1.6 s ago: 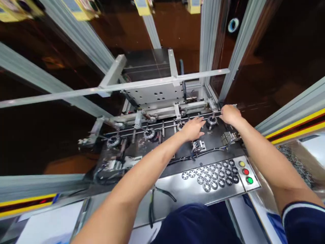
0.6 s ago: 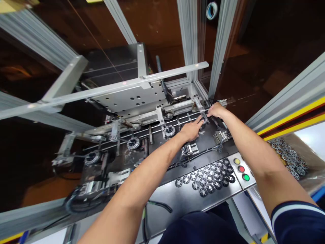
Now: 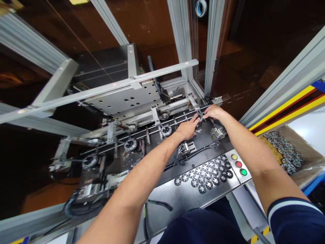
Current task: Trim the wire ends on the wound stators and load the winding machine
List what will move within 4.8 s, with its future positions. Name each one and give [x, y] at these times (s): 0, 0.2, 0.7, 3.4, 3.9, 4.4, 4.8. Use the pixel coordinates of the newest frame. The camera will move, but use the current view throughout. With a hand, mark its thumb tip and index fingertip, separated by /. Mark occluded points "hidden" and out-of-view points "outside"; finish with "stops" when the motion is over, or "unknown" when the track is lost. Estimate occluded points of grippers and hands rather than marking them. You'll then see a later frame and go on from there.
copper-wound stator: hidden hidden hidden [108, 237] [109, 237] outside outside
left hand: [194, 135]/[201, 120] [194, 135]/[201, 119] [193, 136]/[200, 120] [114, 243]/outside [116, 233]/[88, 242] outside outside

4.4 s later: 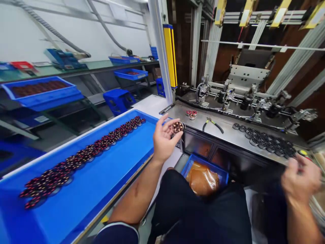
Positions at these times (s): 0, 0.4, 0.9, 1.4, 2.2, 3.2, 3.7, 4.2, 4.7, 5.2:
copper-wound stator: [178, 127] [220, 201] [227, 179] [222, 170] [222, 176] [219, 174] [219, 175] [220, 179] [220, 179] [218, 176]
left hand: [183, 132]/[170, 115] [217, 210]/[213, 191] [228, 194]/[221, 159] [223, 180]/[216, 150] [228, 190]/[218, 153] [221, 185]/[221, 163] [227, 187]/[224, 168] [225, 189]/[226, 171] [225, 191]/[224, 169] [224, 187]/[222, 168]
right hand: [289, 154]/[290, 146] [230, 214]/[233, 219] [247, 225]/[243, 220] [219, 200]/[215, 200] [230, 183]/[233, 195] [231, 177]/[233, 185] [230, 180]/[231, 188] [233, 176]/[232, 181] [232, 172]/[231, 178] [231, 180]/[231, 187]

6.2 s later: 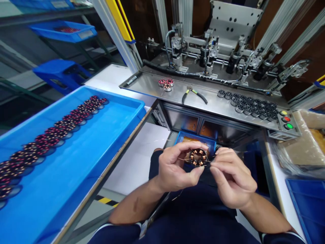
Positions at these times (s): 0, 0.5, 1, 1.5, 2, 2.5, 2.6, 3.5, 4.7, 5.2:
copper-wound stator: [199, 157] [205, 163] [207, 159] [206, 158] [204, 153] [206, 157] [206, 159] [210, 156] [214, 160] [213, 162]
left hand: [204, 168]/[204, 148] [211, 178]/[212, 155] [217, 175]/[211, 148] [218, 174]/[206, 143] [198, 162]/[206, 145] [186, 172]/[185, 154] [182, 168]/[192, 148] [208, 173]/[204, 155] [213, 167]/[213, 155] [210, 183]/[205, 160]
right hand: [212, 167]/[209, 168] [211, 178]/[209, 162] [221, 167]/[216, 169] [220, 160]/[216, 162] [216, 155]/[212, 158] [219, 155]/[216, 161] [218, 157]/[216, 162] [222, 154]/[219, 165] [228, 173]/[237, 144] [226, 164]/[224, 169]

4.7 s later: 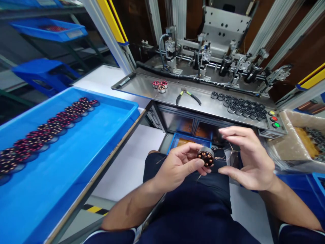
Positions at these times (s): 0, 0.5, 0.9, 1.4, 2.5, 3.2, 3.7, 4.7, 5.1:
copper-wound stator: [206, 157] [205, 158] [203, 172] [192, 160] [201, 157] [196, 147] [203, 162] [206, 159] [204, 155]
left hand: [204, 163]/[205, 152] [202, 178]/[197, 157] [186, 150]/[212, 168] [160, 179]/[176, 155] [199, 166]/[211, 151] [202, 164]/[192, 137] [205, 184]/[202, 139] [210, 177]/[208, 146] [208, 170]/[206, 146]
right hand: [219, 168]/[226, 140] [217, 160]/[214, 164] [218, 169]/[213, 174] [218, 160]/[212, 162] [216, 157]/[214, 164] [203, 158]/[207, 167] [216, 167]/[195, 163] [209, 169]/[210, 156] [215, 161]/[216, 167]

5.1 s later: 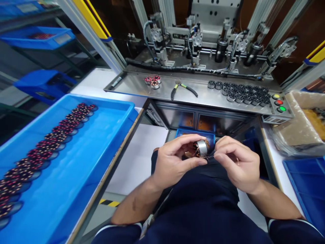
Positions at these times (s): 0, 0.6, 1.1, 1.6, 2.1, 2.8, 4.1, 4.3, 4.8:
copper-wound stator: [201, 148] [204, 156] [193, 150] [149, 140] [135, 146] [153, 138] [162, 147] [161, 150] [162, 150]
green and black wire cutters: [182, 89] [182, 89] [182, 89] [182, 89] [185, 86] [198, 154] [194, 164] [194, 167] [192, 168]
left hand: [207, 164]/[202, 139] [205, 165]/[211, 148] [193, 158]/[198, 145] [157, 148]/[147, 133] [131, 147]/[135, 139] [161, 148]/[153, 131] [170, 156]/[163, 139] [163, 156]/[160, 145] [166, 154]/[162, 146]
right hand: [213, 154]/[214, 160] [213, 143]/[215, 152] [203, 158]/[197, 163] [168, 92]/[177, 75] [184, 92]/[186, 88] [198, 169]/[192, 152] [200, 177]/[184, 158] [201, 182]/[183, 159] [199, 178]/[181, 158]

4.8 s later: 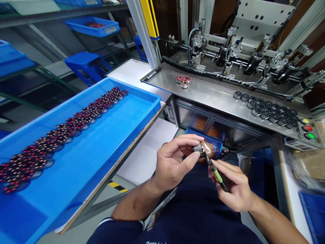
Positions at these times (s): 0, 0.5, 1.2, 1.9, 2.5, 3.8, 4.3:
copper-wound stator: [199, 150] [202, 153] [202, 154] [203, 153] [204, 153] [194, 149] [187, 147]
green and black wire cutters: [216, 174] [217, 172] [225, 163] [231, 186] [227, 179] [235, 169] [235, 174]
left hand: [199, 154]/[201, 146] [201, 161]/[204, 151] [202, 163]/[200, 146] [198, 157]/[205, 151] [200, 158]/[203, 148] [191, 162]/[187, 126] [178, 156]/[187, 124]
right hand: [217, 185]/[210, 161] [217, 184]/[211, 157] [224, 176]/[220, 152] [239, 210]/[232, 175] [233, 203]/[224, 167] [233, 186]/[229, 163] [235, 186]/[229, 166]

